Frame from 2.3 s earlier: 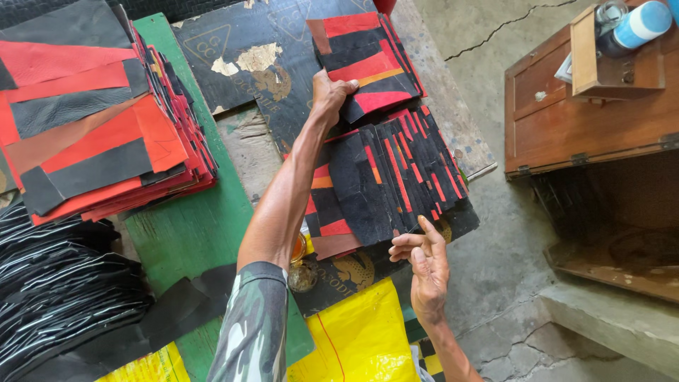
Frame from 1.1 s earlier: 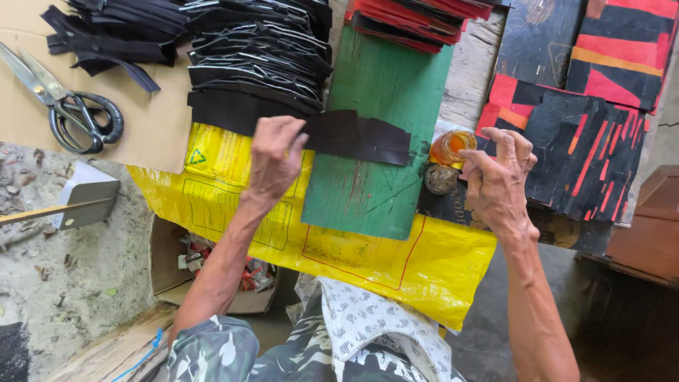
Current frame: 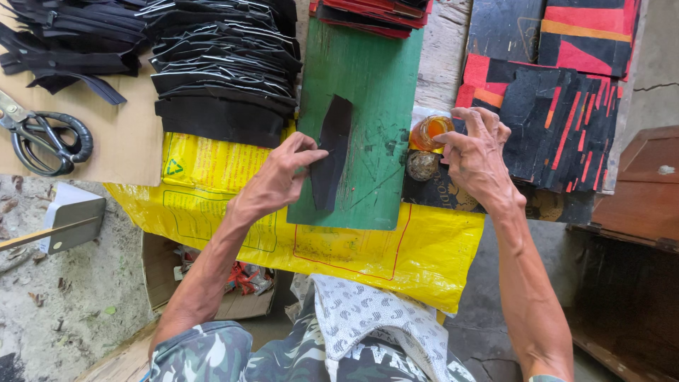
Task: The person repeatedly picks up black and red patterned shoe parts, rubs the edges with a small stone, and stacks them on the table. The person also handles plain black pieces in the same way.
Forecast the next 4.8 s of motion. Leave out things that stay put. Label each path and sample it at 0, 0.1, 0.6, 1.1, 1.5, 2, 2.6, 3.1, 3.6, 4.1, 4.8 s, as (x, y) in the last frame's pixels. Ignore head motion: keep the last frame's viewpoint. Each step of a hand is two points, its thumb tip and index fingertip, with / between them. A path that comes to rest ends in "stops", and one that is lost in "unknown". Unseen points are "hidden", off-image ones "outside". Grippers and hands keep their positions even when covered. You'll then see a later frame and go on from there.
plain black shoe piece: (332, 152) (329, 155) (405, 195) (420, 204) (418, 199) (419, 189) (422, 189) (413, 171) (412, 164) (416, 169) (415, 189)
left hand: (302, 173)/(324, 156) (310, 170)/(327, 156) (389, 180)/(395, 148) (418, 208)/(422, 169) (416, 201)/(420, 162) (416, 190)/(417, 149) (418, 191)/(422, 151) (413, 174)/(410, 131) (412, 168)/(409, 125) (416, 170)/(416, 127) (405, 194)/(411, 155)
right hand: (448, 156)/(436, 144) (447, 155)/(436, 144) (467, 165)/(472, 138) (458, 173)/(474, 142) (451, 186)/(463, 155) (458, 199)/(468, 154) (457, 190)/(469, 139) (445, 218)/(442, 183) (447, 235)/(437, 199) (458, 206)/(452, 159) (478, 138)/(479, 108)

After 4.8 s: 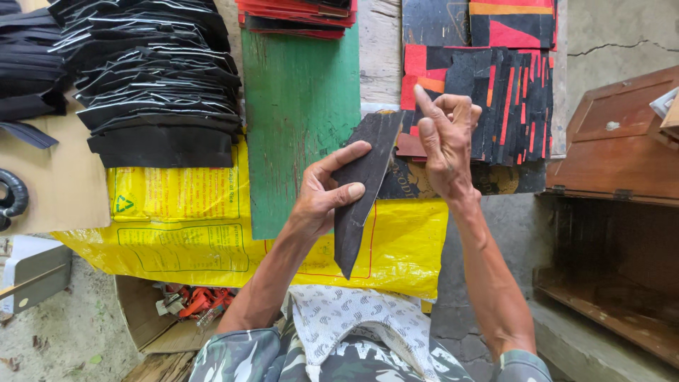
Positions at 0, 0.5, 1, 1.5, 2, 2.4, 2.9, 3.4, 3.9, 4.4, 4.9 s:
plain black shoe piece: (364, 186) (342, 154) (341, 129) (340, 126) (331, 120) (336, 122) (338, 122) (358, 139) (383, 160) (428, 126) outside
left hand: (359, 191)/(361, 152) (344, 179)/(341, 149) (357, 171)/(344, 120) (357, 170)/(344, 116) (353, 160)/(334, 109) (354, 162)/(340, 112) (353, 164)/(342, 113) (361, 183)/(360, 130) (359, 212)/(375, 159) (398, 142)/(420, 122) (492, 5)/outside
right hand: (418, 128)/(416, 99) (401, 144)/(387, 137) (374, 194)/(380, 155) (372, 201)/(373, 164) (369, 214)/(367, 187) (383, 215)/(371, 176) (383, 206)/(373, 167) (392, 181)/(388, 138) (435, 140)/(442, 96) outside/(651, 55) (518, 185)/(538, 160)

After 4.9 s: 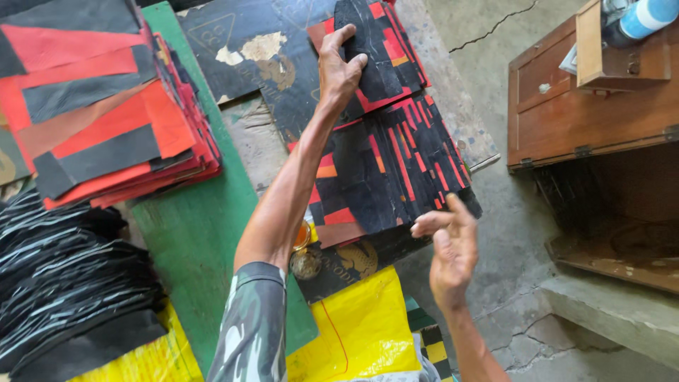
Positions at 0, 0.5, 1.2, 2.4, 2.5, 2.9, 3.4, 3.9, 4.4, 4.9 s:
plain black shoe piece: (366, 48) (386, 57) (385, 57) (366, 85) stops
red and black patchwork piece with brown stripe: (90, 104) (90, 104) (90, 104) (111, 66) (110, 64) (1, 124) (120, 170) (162, 230) (229, 272) (238, 261)
left hand: (362, 58)/(351, 26) (382, 62)/(368, 34) (385, 58)/(363, 27) (78, 45)/(97, 52) (76, 41)/(89, 53) outside (111, 232)/(101, 205) (142, 285)/(138, 248) (199, 302)/(173, 291) (243, 263)/(241, 259)
right hand: (442, 232)/(451, 197) (419, 247)/(422, 218) (419, 248)/(420, 218) (282, 195)/(283, 137) (226, 158)/(219, 93) (202, 134)/(183, 65) (338, 218)/(312, 210) (336, 216)/(315, 216) (335, 225)/(318, 225) (342, 221)/(321, 222)

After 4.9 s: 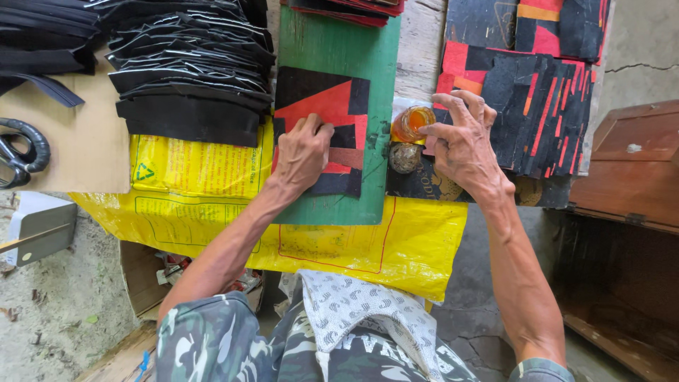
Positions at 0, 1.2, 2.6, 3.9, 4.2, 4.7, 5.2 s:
red and black patchwork piece with brown stripe: (323, 132) (322, 127) (342, 176) (375, 185) (373, 183) (363, 167) (369, 176)
left hand: (326, 136)/(327, 131) (310, 152)/(279, 115) (316, 185)/(321, 159) (350, 183)/(360, 159) (348, 181)/(357, 157) (343, 168)/(350, 142) (346, 174)/(357, 149)
right hand: (442, 146)/(423, 136) (429, 137)/(417, 126) (447, 154)/(471, 112) (455, 150)/(462, 120) (455, 150)/(461, 114) (431, 165)/(437, 135) (451, 156)/(450, 105)

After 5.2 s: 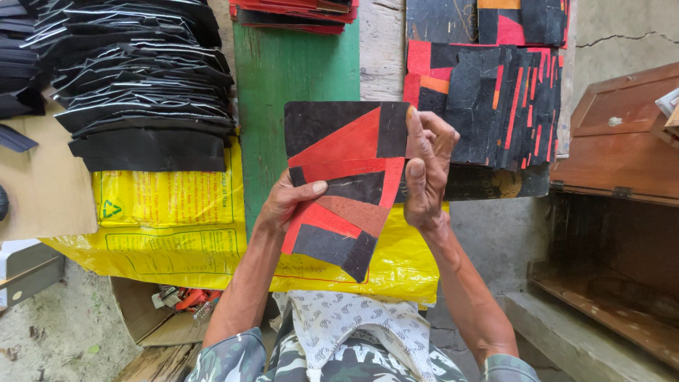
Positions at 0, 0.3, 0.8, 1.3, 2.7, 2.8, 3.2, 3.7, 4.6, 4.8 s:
red and black patchwork piece with brown stripe: (344, 186) (345, 186) (325, 155) (323, 148) (318, 129) (320, 132) (312, 119) (300, 104) (297, 101) (296, 99)
left hand: (320, 187)/(329, 160) (322, 186)/(330, 163) (305, 173)/(306, 137) (304, 179)/(301, 131) (307, 165)/(311, 125) (308, 165)/(310, 125) (303, 158)/(303, 119) (297, 142)/(296, 105) (294, 139)/(292, 100) (293, 138)/(292, 97)
right hand: (418, 164)/(413, 111) (418, 157)/(417, 105) (418, 158)/(403, 144) (406, 149)/(391, 141) (393, 180)/(383, 140) (394, 181)/(385, 139) (389, 190)/(381, 152) (390, 192)/(389, 144) (389, 199)/(383, 154) (387, 205)/(384, 162)

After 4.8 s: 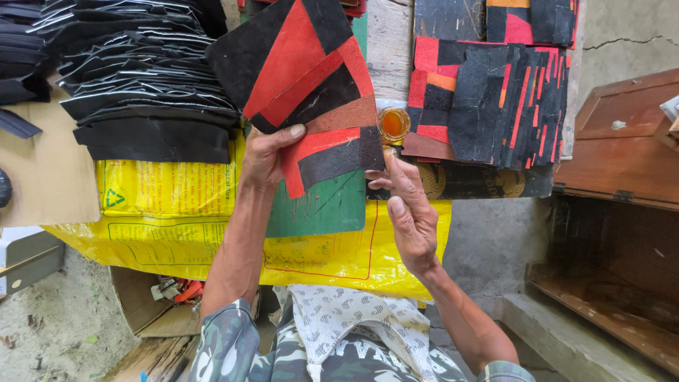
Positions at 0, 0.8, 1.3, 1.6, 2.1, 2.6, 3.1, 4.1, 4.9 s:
red and black patchwork piece with brown stripe: (302, 92) (308, 94) (318, 103) (339, 126) (372, 155) (452, 71) outside outside outside
left hand: (298, 132)/(298, 91) (301, 132)/(299, 92) (307, 141)/(308, 95) (323, 157)/(332, 111) (343, 170)/(363, 128) (419, 75)/(432, 42) outside outside outside
right hand: (392, 201)/(390, 158) (407, 205)/(391, 150) (409, 204)/(392, 156) (421, 177)/(408, 124) (467, 135)/(467, 75) outside (550, 165)/(572, 136) (529, 173)/(545, 148) (445, 154)/(483, 123)

